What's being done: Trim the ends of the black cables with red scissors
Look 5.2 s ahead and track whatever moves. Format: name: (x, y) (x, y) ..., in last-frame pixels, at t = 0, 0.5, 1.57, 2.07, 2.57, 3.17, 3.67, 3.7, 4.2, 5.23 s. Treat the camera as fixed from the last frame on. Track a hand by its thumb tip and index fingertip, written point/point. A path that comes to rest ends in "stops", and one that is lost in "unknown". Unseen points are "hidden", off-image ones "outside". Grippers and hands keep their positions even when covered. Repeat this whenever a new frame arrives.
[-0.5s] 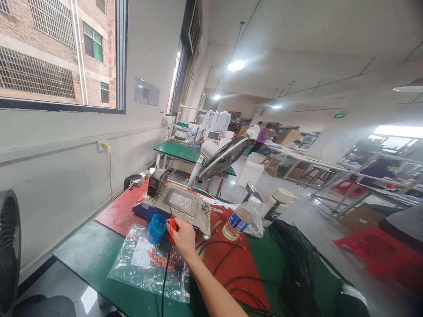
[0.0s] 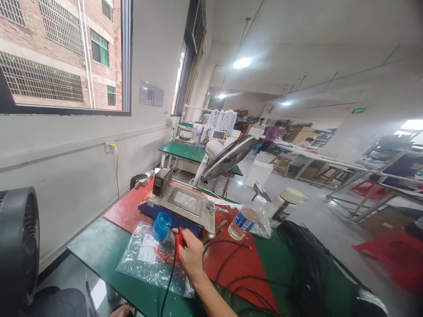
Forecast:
red scissors: (180, 242) outside outside outside outside outside outside outside outside outside
bunch of black cables: hidden (137, 307) (140, 307) (142, 307) (140, 308) (145, 308) (146, 310) (146, 311) (147, 311) hidden
black cable: (171, 277) (158, 314) (162, 308) (163, 310) (162, 309) (165, 309) (166, 309) (166, 310) (166, 312) (204, 316)
right hand: (175, 235)/(173, 238) outside outside outside unknown

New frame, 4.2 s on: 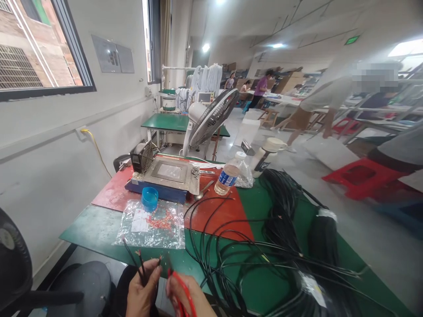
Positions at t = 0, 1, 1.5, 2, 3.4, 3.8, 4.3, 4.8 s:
red scissors: (178, 287) (202, 273) (192, 269) (182, 266) (176, 272) (177, 279) (179, 267) (180, 249)
bunch of black cables: (141, 271) hidden hidden (136, 276) (130, 266) (134, 261) (140, 246) (144, 251)
black cable: (159, 268) (189, 264) hidden hidden hidden hidden hidden hidden
black cable: hidden hidden hidden (159, 272) (142, 269) (154, 259) (156, 249) (162, 250)
right hand: (177, 265)/(172, 288) (189, 270)/(188, 275) unknown

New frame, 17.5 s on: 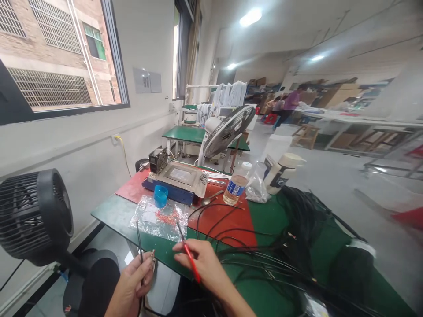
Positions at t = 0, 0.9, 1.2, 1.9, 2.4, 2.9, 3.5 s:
red scissors: (189, 257) (174, 241) (179, 240) (182, 228) (174, 236) (179, 243) (178, 239)
bunch of black cables: (141, 253) (147, 224) (154, 221) (159, 224) (154, 229) (150, 230) (158, 233)
left hand: (153, 258)/(155, 262) (160, 222)/(162, 225) (167, 220)/(168, 227) (168, 228)/(169, 228) (162, 231)/(165, 236) (160, 230)/(162, 240) (164, 249)/(164, 243)
right hand: (175, 255)/(174, 253) (165, 240)/(178, 244) (172, 237)/(185, 244) (171, 218)/(174, 233) (164, 231)/(171, 236) (178, 236)/(180, 241) (169, 230)/(171, 241)

